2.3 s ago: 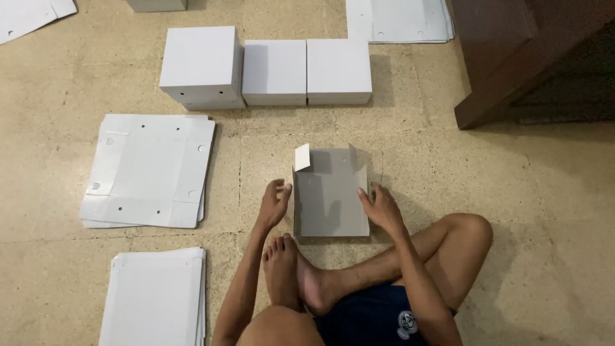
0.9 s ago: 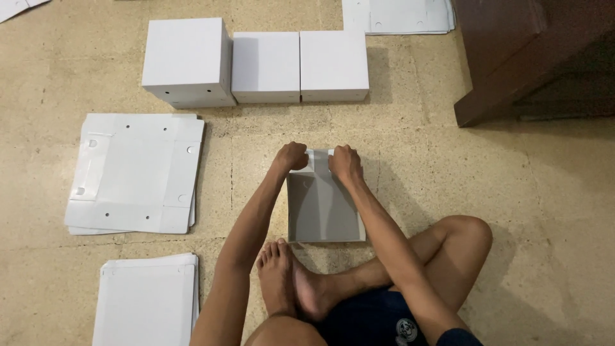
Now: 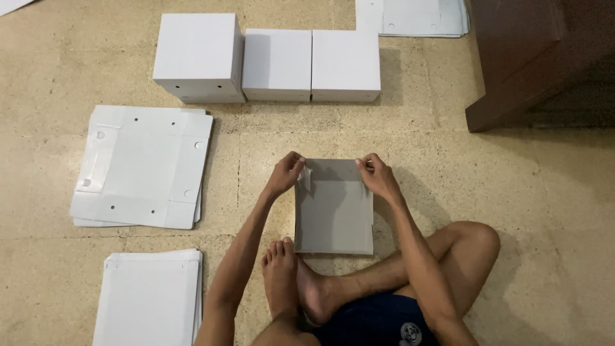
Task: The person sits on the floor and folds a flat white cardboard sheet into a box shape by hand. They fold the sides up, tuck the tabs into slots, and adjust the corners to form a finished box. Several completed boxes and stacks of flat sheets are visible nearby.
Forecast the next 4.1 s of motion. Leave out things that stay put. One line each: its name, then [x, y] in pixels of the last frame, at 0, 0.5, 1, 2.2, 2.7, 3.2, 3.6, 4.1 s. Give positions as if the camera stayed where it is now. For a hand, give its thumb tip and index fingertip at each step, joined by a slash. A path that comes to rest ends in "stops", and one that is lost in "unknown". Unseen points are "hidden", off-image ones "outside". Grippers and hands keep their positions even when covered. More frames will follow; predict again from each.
left hand: [305, 158]/[305, 162] [304, 193]/[300, 171] [292, 170]/[299, 158] [293, 176]/[298, 162] [293, 172]/[296, 164] [295, 160]/[297, 161] [287, 161]/[298, 160] [288, 159]/[297, 160]
right hand: [357, 161]/[362, 164] [367, 191]/[368, 175] [362, 179]/[353, 163] [358, 182]/[346, 164] [355, 181]/[348, 163] [353, 174]/[348, 164] [361, 155]/[348, 159] [361, 157]/[349, 161]

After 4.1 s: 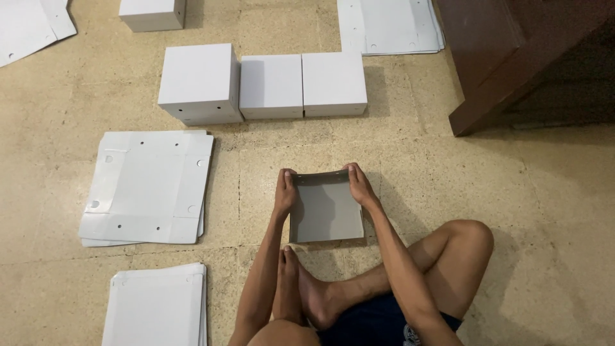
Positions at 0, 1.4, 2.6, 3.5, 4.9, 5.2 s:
white cardboard box with grey interior: [325, 207] [326, 208] [324, 206] [312, 206] [309, 201] [309, 202]
left hand: [285, 170]/[294, 170] [286, 170]/[294, 171] [283, 171]/[293, 170] [280, 187]/[282, 172] [311, 177]/[313, 170] [338, 163]/[334, 172]
right hand: [354, 164]/[343, 169] [354, 165]/[343, 168] [352, 162]/[341, 166] [341, 187]/[327, 169] [337, 165]/[338, 159] [339, 166]/[339, 160]

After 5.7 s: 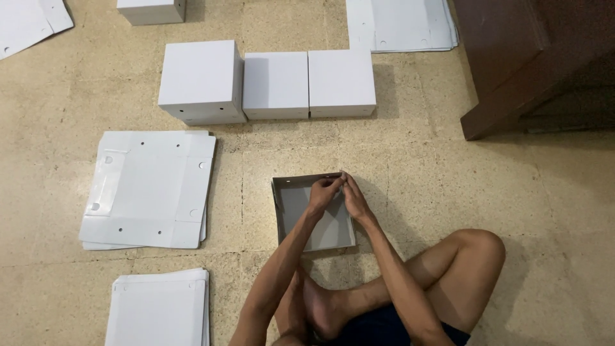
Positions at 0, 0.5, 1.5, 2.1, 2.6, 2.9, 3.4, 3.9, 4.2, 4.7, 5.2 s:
left hand: [346, 176]/[338, 181] [345, 179]/[343, 177] [339, 185]/[342, 186] [341, 188]/[344, 184] [344, 188]/[340, 181] [342, 184]/[343, 183] [341, 184]/[343, 187] [337, 185]/[335, 191] [340, 192]/[336, 194] [335, 204]/[332, 201] [340, 208]/[337, 213]
right hand: [344, 180]/[340, 168] [348, 174]/[339, 168] [351, 185]/[352, 193] [350, 185]/[350, 194] [347, 187]/[344, 197] [342, 186]/[337, 196] [341, 182]/[338, 192] [344, 185]/[341, 196] [345, 187]/[344, 196] [340, 183]/[339, 180] [357, 222]/[361, 227]

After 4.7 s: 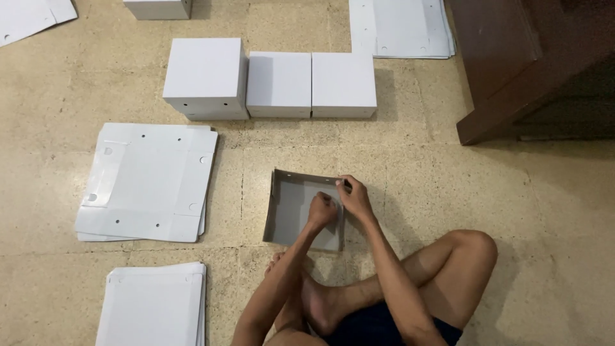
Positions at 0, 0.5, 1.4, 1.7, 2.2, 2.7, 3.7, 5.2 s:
white cardboard box with grey interior: [305, 210] [314, 202] [316, 197] [319, 201] [314, 203] [317, 213] [315, 214] [315, 209]
left hand: [331, 203]/[328, 199] [336, 207]/[333, 211] [331, 202]/[322, 209] [331, 212]/[323, 216] [292, 227]/[269, 209] [284, 239]/[280, 243] [286, 241]/[277, 246] [284, 231]/[276, 243]
right hand: [337, 180]/[336, 178] [352, 220]/[356, 224] [365, 192]/[363, 184] [368, 216]/[366, 214] [360, 219]/[360, 222] [357, 241]/[358, 249] [356, 231]/[355, 243] [355, 226]/[355, 246]

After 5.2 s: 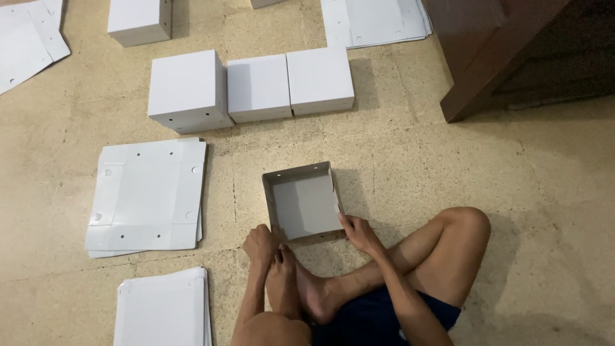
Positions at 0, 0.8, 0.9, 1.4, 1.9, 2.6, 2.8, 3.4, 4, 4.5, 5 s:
left hand: [275, 227]/[269, 239] [301, 264]/[282, 247] [302, 262]/[282, 244] [337, 227]/[341, 222] [336, 225]/[338, 219] [338, 227]/[339, 219] [338, 226]/[339, 217] [339, 226]/[342, 219] [338, 230]/[333, 213] [276, 220]/[252, 205] [277, 240]/[272, 245]
right hand: [341, 214]/[345, 234] [340, 210]/[342, 220] [341, 208]/[342, 218] [346, 212]/[346, 220] [346, 214]/[344, 223] [344, 214]/[340, 223] [342, 215]/[339, 221] [341, 219]/[341, 223] [339, 219]/[342, 224] [338, 220]/[344, 228] [340, 220]/[348, 229]

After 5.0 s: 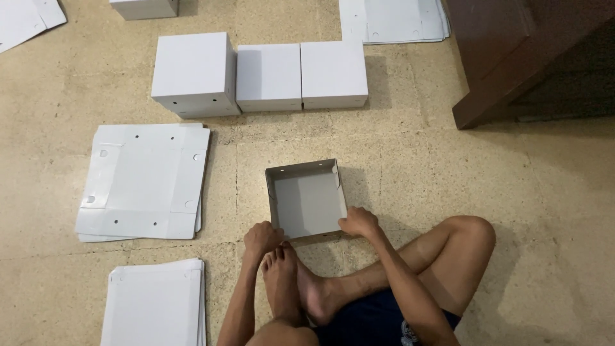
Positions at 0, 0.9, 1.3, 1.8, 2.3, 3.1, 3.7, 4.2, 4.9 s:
left hand: [278, 235]/[272, 240] [279, 235]/[270, 238] [275, 233]/[270, 234] [274, 232]/[270, 237] [278, 233]/[271, 238] [275, 229]/[270, 234] [276, 197]/[257, 194] [268, 182]/[270, 184] [269, 184]/[269, 182]
right hand: [344, 219]/[351, 228] [345, 221]/[351, 229] [343, 220]/[351, 227] [342, 218]/[350, 225] [343, 223]/[354, 228] [345, 219]/[353, 226] [333, 194]/[348, 194] [334, 166]/[337, 166] [337, 170]/[337, 168]

